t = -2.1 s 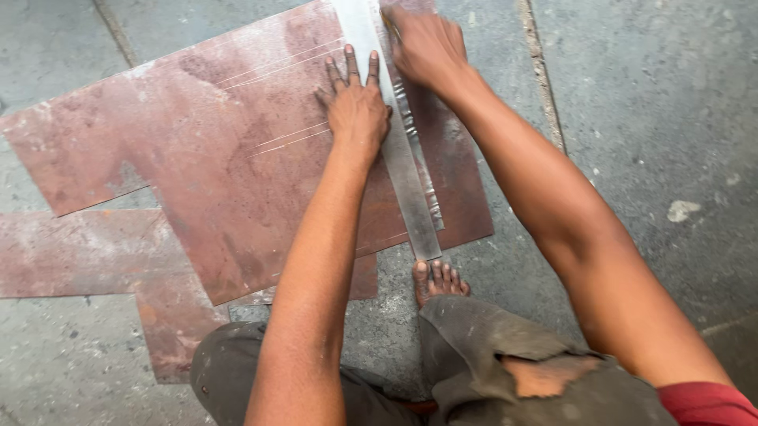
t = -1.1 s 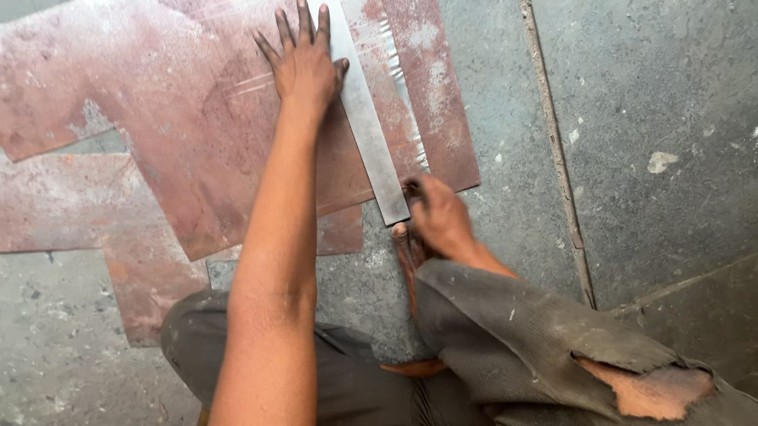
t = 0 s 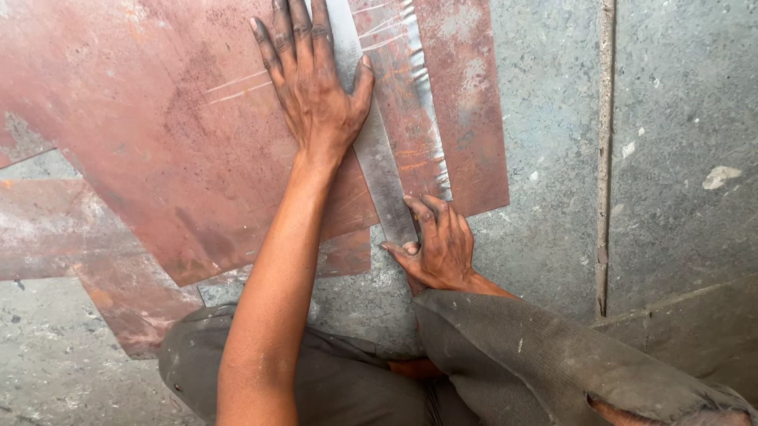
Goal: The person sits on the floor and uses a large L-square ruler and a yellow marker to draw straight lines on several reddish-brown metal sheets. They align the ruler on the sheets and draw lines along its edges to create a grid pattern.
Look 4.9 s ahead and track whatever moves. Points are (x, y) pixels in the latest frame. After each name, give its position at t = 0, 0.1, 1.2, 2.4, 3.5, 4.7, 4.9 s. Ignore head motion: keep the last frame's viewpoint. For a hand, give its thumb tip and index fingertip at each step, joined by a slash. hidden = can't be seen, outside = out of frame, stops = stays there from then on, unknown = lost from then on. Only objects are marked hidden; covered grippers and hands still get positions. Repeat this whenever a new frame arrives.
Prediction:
steel L-square ruler: (365, 112) (366, 118) (363, 104) (367, 107) (365, 102) (358, 106) (354, 100)
left hand: (365, 60)/outside (366, 53)/outside (372, 31)/outside (369, 40)/outside (358, 28)/outside (357, 45)/outside (370, 49)/(350, 31)
right hand: (385, 248)/(410, 198) (386, 247)/(411, 197) (387, 239)/(409, 191) (393, 238)/(413, 196) outside (381, 246)/(403, 195) (379, 246)/(403, 195)

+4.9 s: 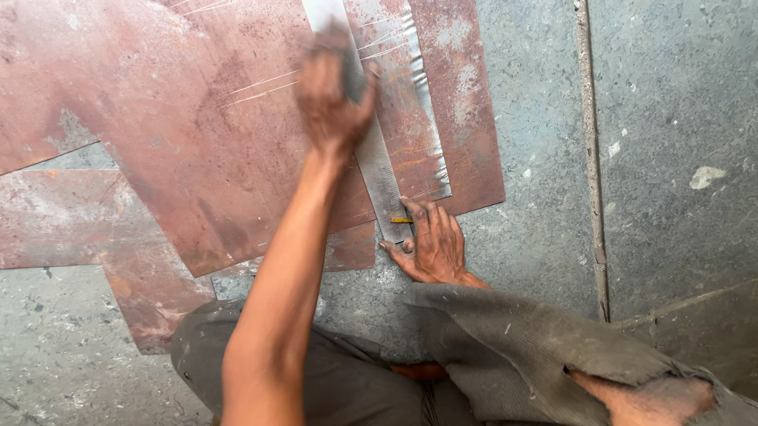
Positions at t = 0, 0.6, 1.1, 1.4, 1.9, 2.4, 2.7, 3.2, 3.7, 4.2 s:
steel L-square ruler: (361, 109) (361, 114) (364, 113) (363, 112) (368, 108) (303, 110) (310, 90) (342, 106) (354, 109) (355, 113)
yellow marker: (403, 220) (404, 224) (444, 59) (450, 85) (457, 121) (463, 150) (486, 132) (413, 193) (403, 199) (404, 206)
reddish-brown metal sheet with crimped edge: (261, 109) (261, 109) (261, 109) (261, 109) (261, 109) (263, 98) (289, 82) (307, 98) stops
left hand: (375, 62)/(358, 48) (368, 49)/outside (371, 52)/outside (366, 51)/outside (373, 43)/outside (323, 197)/(286, 191) (352, 217)/(309, 205) (353, 149)/(331, 154) (366, 69)/(313, 2) outside/(325, 13)
right hand: (384, 247)/(406, 198) (388, 248)/(409, 200) (435, 50)/(425, 45) unknown

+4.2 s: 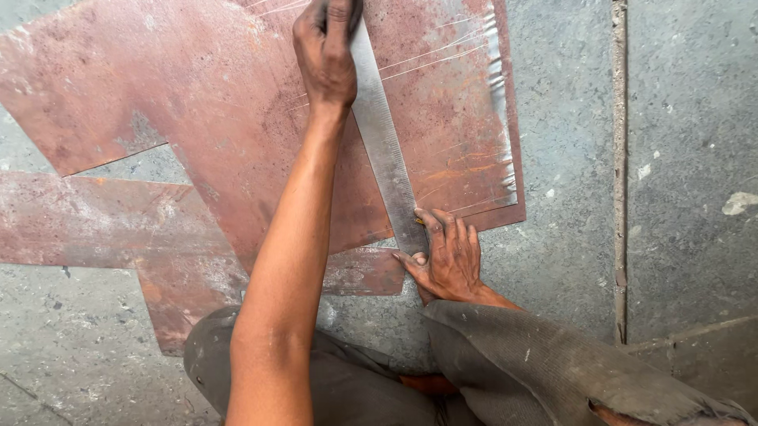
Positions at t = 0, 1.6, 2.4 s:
steel L-square ruler: (375, 124) (264, 44) (281, 61)
yellow marker: (420, 219) hidden outside
left hand: outside/(349, 21) (200, 109)/(148, 74) (185, 107)/(152, 67)

